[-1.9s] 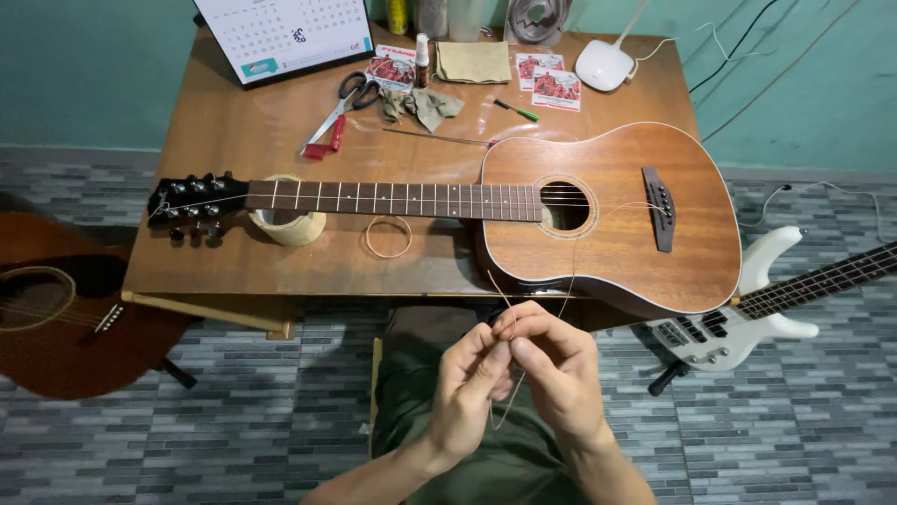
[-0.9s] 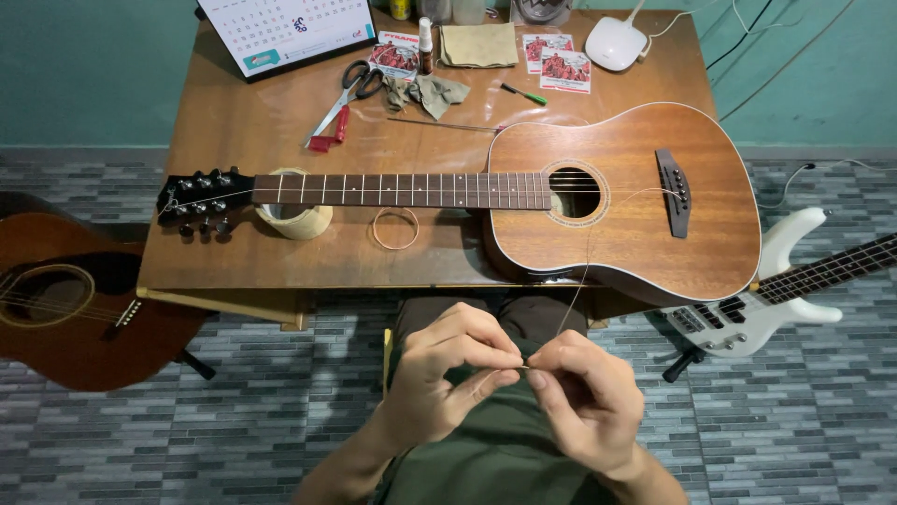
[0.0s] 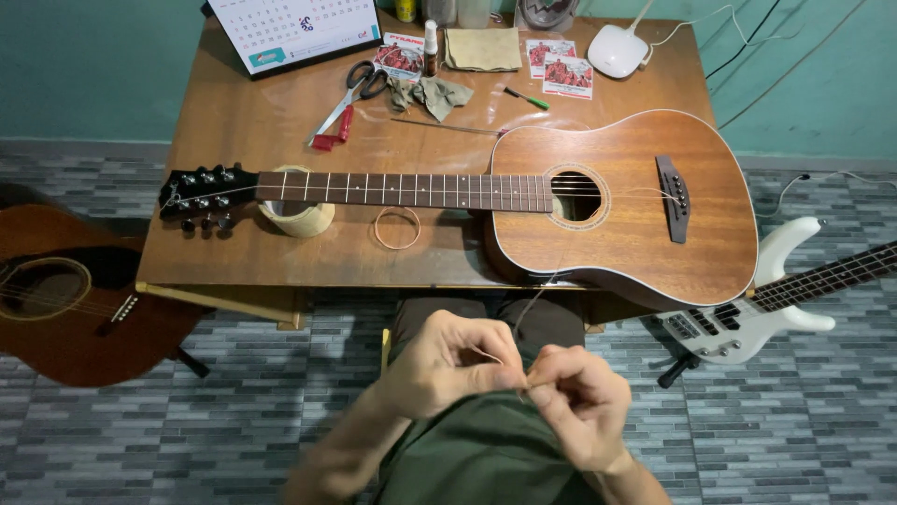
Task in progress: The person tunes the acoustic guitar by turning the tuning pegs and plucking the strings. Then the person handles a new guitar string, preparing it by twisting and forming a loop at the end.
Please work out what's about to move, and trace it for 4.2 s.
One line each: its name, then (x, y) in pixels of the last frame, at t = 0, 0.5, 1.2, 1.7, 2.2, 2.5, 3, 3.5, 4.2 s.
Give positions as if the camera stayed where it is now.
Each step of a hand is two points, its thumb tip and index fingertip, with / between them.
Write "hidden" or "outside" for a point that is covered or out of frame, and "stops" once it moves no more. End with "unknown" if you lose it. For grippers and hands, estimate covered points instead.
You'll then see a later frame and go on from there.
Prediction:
long thin bronze guitar string: (530, 302) (528, 300) (500, 289) (495, 285) (485, 278) (486, 274) (448, 281) (429, 288) (431, 289)
left hand: (516, 385)/(515, 389) (525, 394)/(525, 388) (523, 391)/(521, 376) (511, 355)/(506, 345) (519, 357)/(522, 354) (509, 342)/(514, 335) (465, 343)/(471, 353) (481, 359)/(486, 360) (495, 360)/(499, 348)
right hand: (536, 393)/(537, 392) (546, 389)/(544, 393) (539, 384)/(534, 395) (528, 365)/(526, 360) (530, 360)/(520, 368) (523, 358)/(519, 349) (499, 356)/(495, 341) (504, 361)/(501, 347) (514, 343)/(517, 343)

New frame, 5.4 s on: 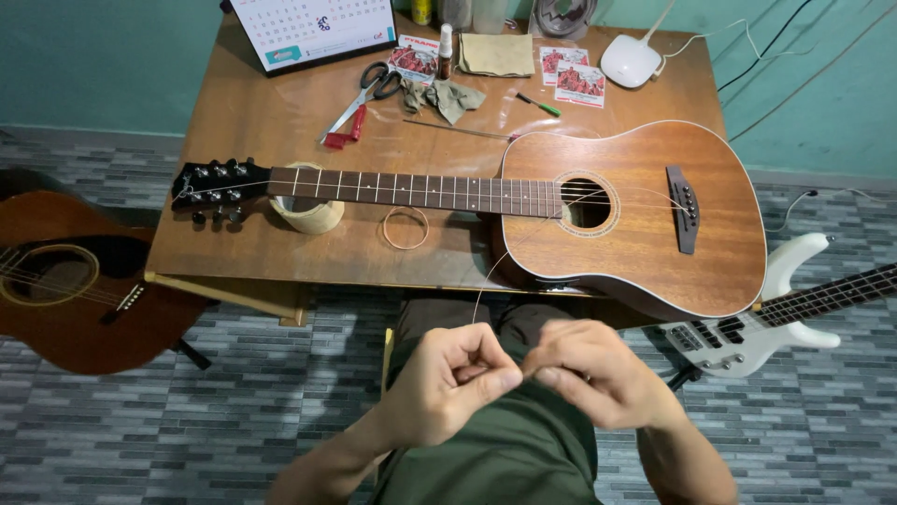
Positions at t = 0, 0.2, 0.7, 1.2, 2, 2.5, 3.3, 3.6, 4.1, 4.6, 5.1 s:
long thin bronze guitar string: (479, 296) (471, 294) (525, 309) (575, 314) (560, 318) (558, 319) (544, 311) (534, 313) (562, 318) (555, 315) (522, 303)
left hand: (518, 377)/(504, 384) (518, 361)/(503, 374) (538, 400)/(522, 404) (526, 366)/(518, 376) (531, 394)/(527, 382) (530, 392)/(533, 387) (531, 399)/(526, 400) (527, 429)/(496, 432) (539, 376)/(525, 385) (535, 369)/(523, 378) (542, 388)/(525, 393)
right hand: (541, 376)/(530, 381) (540, 363)/(523, 349) (556, 414)/(546, 426) (555, 368)/(553, 358) (554, 383)/(547, 369) (552, 390)/(547, 376) (557, 403)/(542, 386) (561, 452)/(536, 419) (557, 381)/(562, 367) (553, 379)/(549, 373) (564, 406)/(566, 398)

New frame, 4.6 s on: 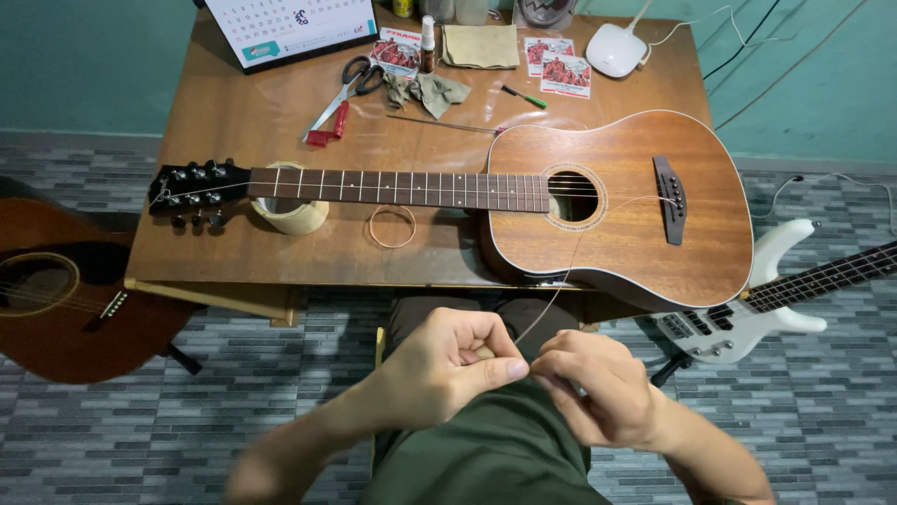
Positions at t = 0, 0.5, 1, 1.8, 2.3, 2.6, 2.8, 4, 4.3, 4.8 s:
long thin bronze guitar string: (542, 313) (509, 301) (550, 309) (566, 294) (503, 319) (514, 321) (486, 328) (350, 226) (427, 254) (435, 257)
left hand: (524, 368)/(512, 377) (531, 388)/(514, 392) (530, 355)/(517, 364) (487, 341)/(483, 327) (359, 314)/(354, 317) (161, 364)/(136, 367) (62, 379)/(76, 362) (309, 321)/(341, 325) (290, 304)/(324, 312) (365, 369)/(372, 332)
right hand: (542, 378)/(538, 372) (553, 405)/(555, 397) (549, 366)/(551, 355) (501, 320)/(489, 319) (418, 374)/(412, 353) (439, 378)/(435, 362) (503, 315)/(494, 302) (379, 327)/(378, 282) (366, 334)/(357, 312) (387, 356)/(376, 340)

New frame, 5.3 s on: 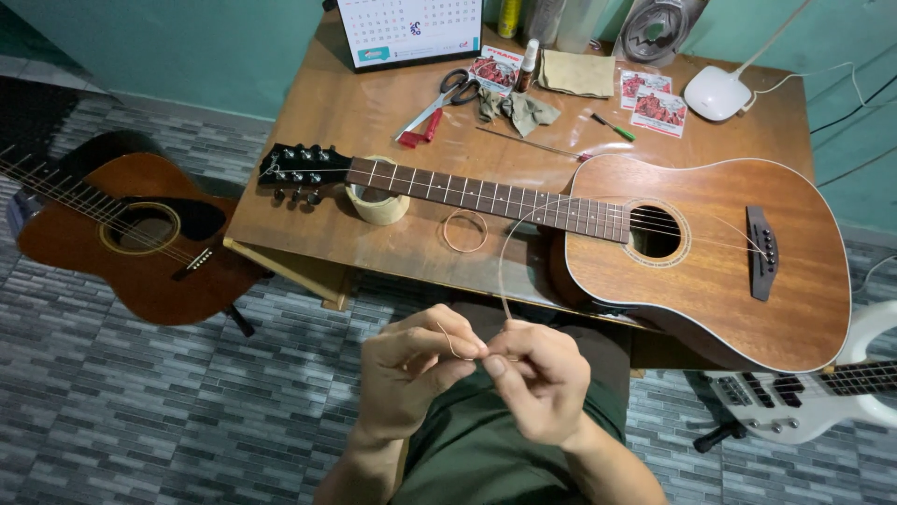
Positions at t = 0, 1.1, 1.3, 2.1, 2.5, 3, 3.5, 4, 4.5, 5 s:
long thin bronze guitar string: (500, 267) (506, 271) (503, 269) (496, 259) (505, 265) (519, 270) (506, 256) (543, 259) (527, 263) (521, 263)
left hand: (475, 361)/(472, 354) (488, 352)/(477, 341) (473, 342)/(469, 343) (476, 334)/(474, 324) (475, 325)/(477, 318) (474, 327)/(479, 324) (469, 317)/(478, 304) (500, 335)/(497, 337) (489, 336)/(498, 334) (499, 348)/(498, 348)
right hand: (490, 358)/(485, 359) (497, 357)/(493, 350) (484, 354)/(481, 347) (490, 345)/(486, 334) (486, 345)/(488, 335) (496, 353)/(495, 361) (487, 330)/(475, 323) (485, 334)/(474, 327) (513, 353)/(508, 348) (519, 358)/(517, 367)

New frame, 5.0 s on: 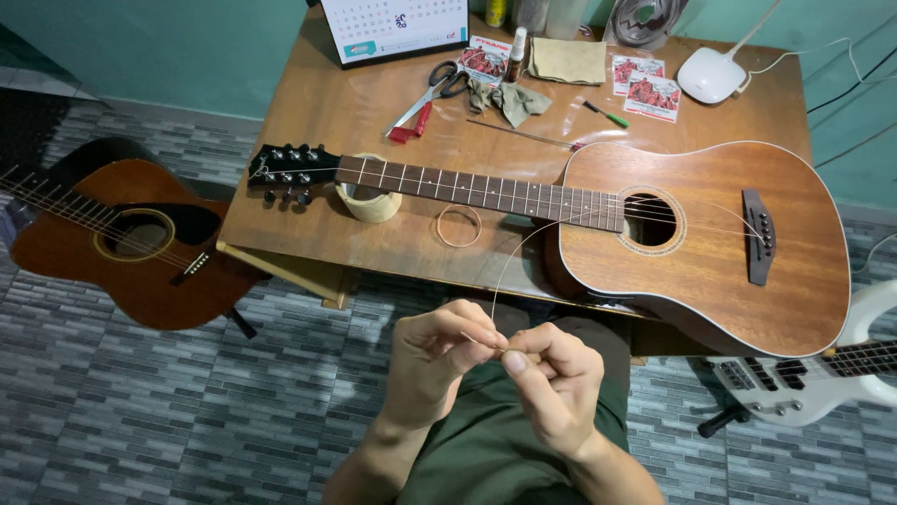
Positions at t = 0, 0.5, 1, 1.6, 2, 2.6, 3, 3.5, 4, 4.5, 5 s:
left hand: (488, 346)/(488, 346) (488, 345)/(479, 342) (494, 349)/(496, 336) (483, 341)/(472, 343) (485, 325)/(484, 329) (488, 331)/(484, 333) (483, 323)/(485, 330) (489, 317)/(493, 322) (483, 316)/(488, 321) (492, 322)/(497, 329) (485, 319)/(492, 325)
right hand: (510, 355)/(509, 363) (512, 360)/(514, 372) (521, 354)/(515, 351) (513, 356)/(512, 362) (515, 346)/(517, 358) (514, 350)/(514, 350) (514, 346)/(513, 355) (518, 339)/(516, 345) (514, 339)/(513, 342) (522, 344)/(525, 354) (515, 343)/(514, 341)

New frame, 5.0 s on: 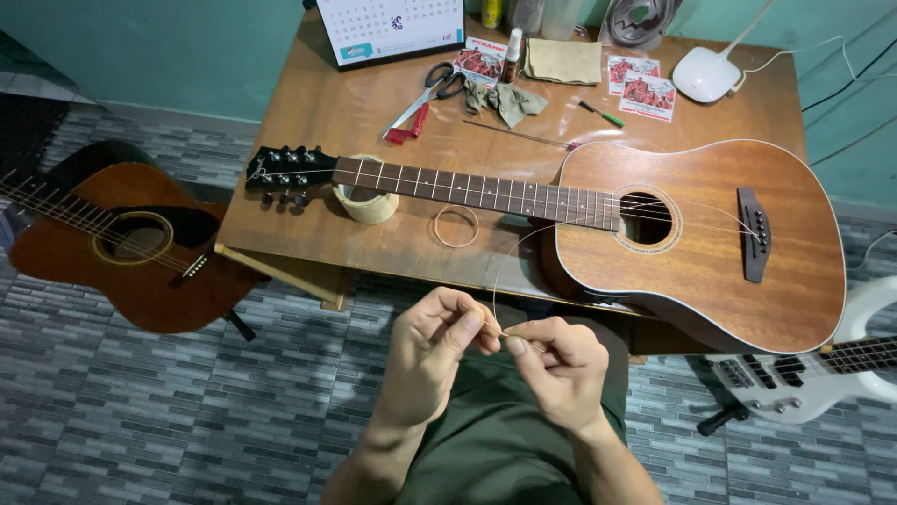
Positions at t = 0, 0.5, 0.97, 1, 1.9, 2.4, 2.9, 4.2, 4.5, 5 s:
long thin bronze guitar string: (505, 257) (515, 258) (515, 258) (515, 258) (501, 258) (517, 261) (518, 259) (520, 260) (525, 259) (496, 265)
left hand: (481, 316)/(488, 323) (477, 326)/(487, 312) (487, 333)/(488, 331) (486, 333)/(488, 330) (481, 328)/(487, 333) (489, 333)/(493, 338) (475, 319)/(484, 318) (495, 341)/(493, 339) (491, 328)/(489, 325) (380, 291)/(380, 288)
right hand: (511, 340)/(510, 338) (504, 338)/(502, 334) (502, 336)/(493, 336) (502, 337)/(494, 335) (501, 348)/(507, 359) (509, 357)/(512, 368) (519, 344)/(519, 335) (512, 349)/(514, 351) (516, 344)/(513, 340) (487, 342)/(483, 313)

